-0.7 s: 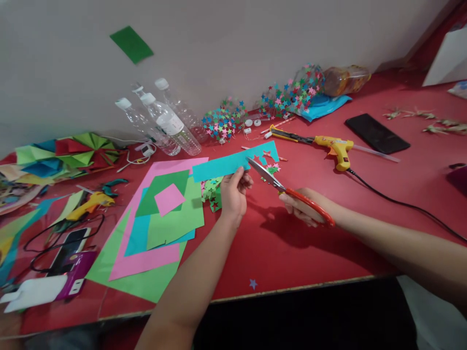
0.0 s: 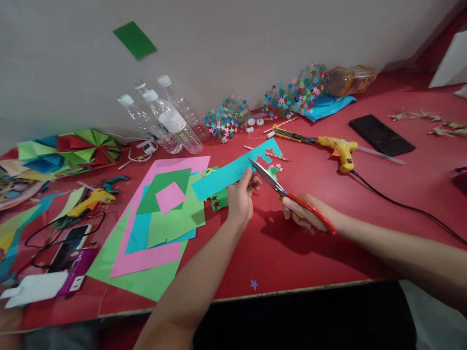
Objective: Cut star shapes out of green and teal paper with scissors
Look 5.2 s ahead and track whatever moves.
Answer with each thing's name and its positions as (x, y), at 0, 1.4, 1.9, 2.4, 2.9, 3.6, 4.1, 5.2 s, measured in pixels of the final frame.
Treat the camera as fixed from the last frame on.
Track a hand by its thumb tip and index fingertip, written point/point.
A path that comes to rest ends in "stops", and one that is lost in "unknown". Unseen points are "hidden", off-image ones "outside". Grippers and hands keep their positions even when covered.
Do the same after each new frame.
teal paper strip: (233, 172) (237, 180) (231, 158) (226, 152) (227, 150) (228, 149) stops
left hand: (252, 168)/(252, 175) (252, 171)/(261, 183) (246, 167)/(249, 173) (242, 167)/(243, 177) stops

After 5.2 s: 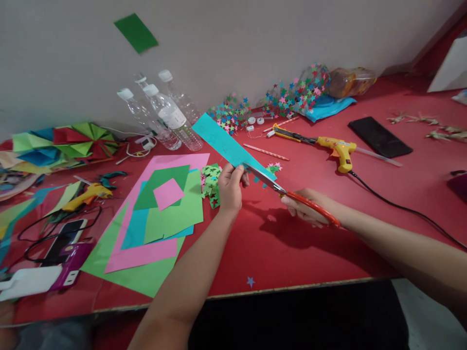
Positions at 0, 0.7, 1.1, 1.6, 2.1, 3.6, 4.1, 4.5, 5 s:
teal paper strip: (231, 149) (228, 157) (229, 163) (232, 165) (231, 163) (250, 136) (254, 135) (258, 134) (262, 137)
left hand: (242, 166)/(241, 177) (246, 166)/(245, 181) (248, 168)/(251, 184) (253, 168)/(253, 185) (252, 169)/(252, 186) (242, 164)/(243, 172) stops

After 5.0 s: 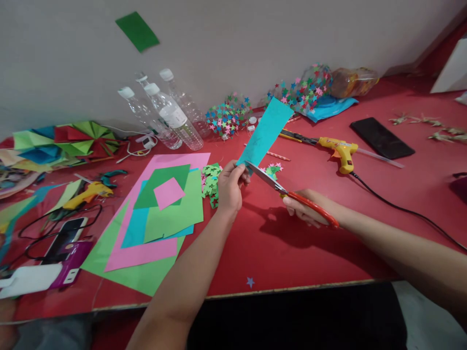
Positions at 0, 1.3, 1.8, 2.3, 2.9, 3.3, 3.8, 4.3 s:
teal paper strip: (263, 137) (265, 140) (264, 141) (250, 137) (243, 141) (243, 142) (244, 140) (259, 137)

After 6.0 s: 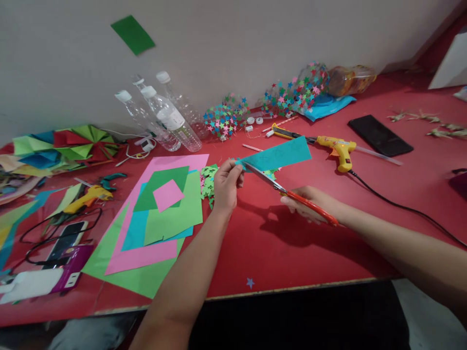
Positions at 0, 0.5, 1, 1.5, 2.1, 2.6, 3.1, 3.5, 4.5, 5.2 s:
red-handled scissors: (287, 193) (286, 192) (286, 194) (286, 194) (286, 193) (285, 193) (285, 193) (284, 193) (285, 193) (302, 173)
teal paper strip: (276, 157) (276, 159) (276, 168) (277, 171) (276, 171) (276, 166) (275, 149) (275, 148) (272, 147) (287, 204)
left hand: (241, 165)/(241, 173) (246, 164)/(244, 173) (242, 165)/(242, 175) (242, 165)/(241, 175) (241, 167)/(241, 175) (243, 166)/(241, 171) (246, 168)/(244, 175) (247, 167)/(245, 175) (246, 167)/(247, 171) (265, 195)/(264, 200)
right hand: (277, 203)/(296, 211) (274, 200)/(294, 212) (275, 200)/(294, 214) (275, 200)/(295, 213) (275, 200)/(295, 212) (276, 200)/(293, 215) (275, 199)/(291, 216) (275, 197)/(291, 216) (272, 202)/(293, 215) (289, 177)/(297, 195)

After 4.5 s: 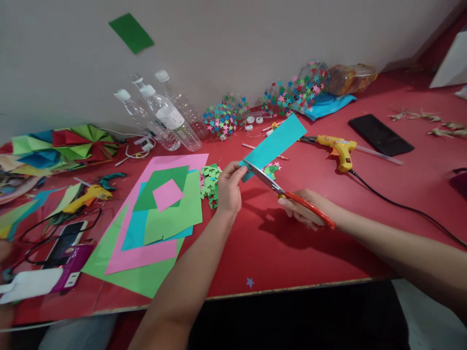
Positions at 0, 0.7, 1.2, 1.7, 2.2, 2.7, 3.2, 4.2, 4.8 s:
red-handled scissors: (285, 193) (302, 173) (288, 188) (300, 176) (287, 193) stops
teal paper strip: (271, 147) (288, 204) (305, 226) (298, 226) stops
small teal paper star: hidden hidden (266, 202) (282, 193) (247, 166) stops
left hand: (246, 167)/(247, 171) (265, 195)/(263, 200) (280, 204)/(278, 209) (282, 192)/(279, 198) (243, 168)/(243, 170) stops
right hand: (271, 202)/(293, 215) (289, 177)/(297, 195) (285, 203)/(293, 204) (283, 191)/(294, 197) (277, 212)/(296, 213) (277, 213)/(297, 213) (278, 212)/(298, 213) (275, 205)/(295, 213) (273, 203)/(295, 213)

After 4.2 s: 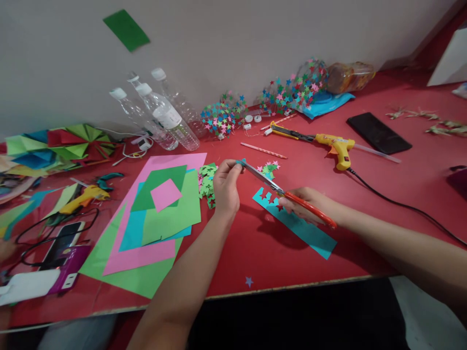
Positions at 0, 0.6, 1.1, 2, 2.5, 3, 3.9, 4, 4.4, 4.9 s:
red-handled scissors: (285, 193) (284, 193) (285, 193) (284, 192) (285, 192) (283, 195) (281, 198) (281, 198) (287, 185) (295, 171)
small teal paper star: (242, 163) (242, 163) (243, 163) (241, 162) (242, 163) (243, 165) (242, 167) (242, 168) (268, 175) (268, 175)
right hand: (273, 204)/(293, 212) (271, 202)/(293, 212) (272, 202)/(292, 211) (274, 200)/(289, 214) (276, 199)/(290, 214) (272, 201)/(286, 217) (270, 205)/(287, 220) (269, 205)/(287, 220) (278, 187)/(286, 206) (288, 172)/(291, 192)

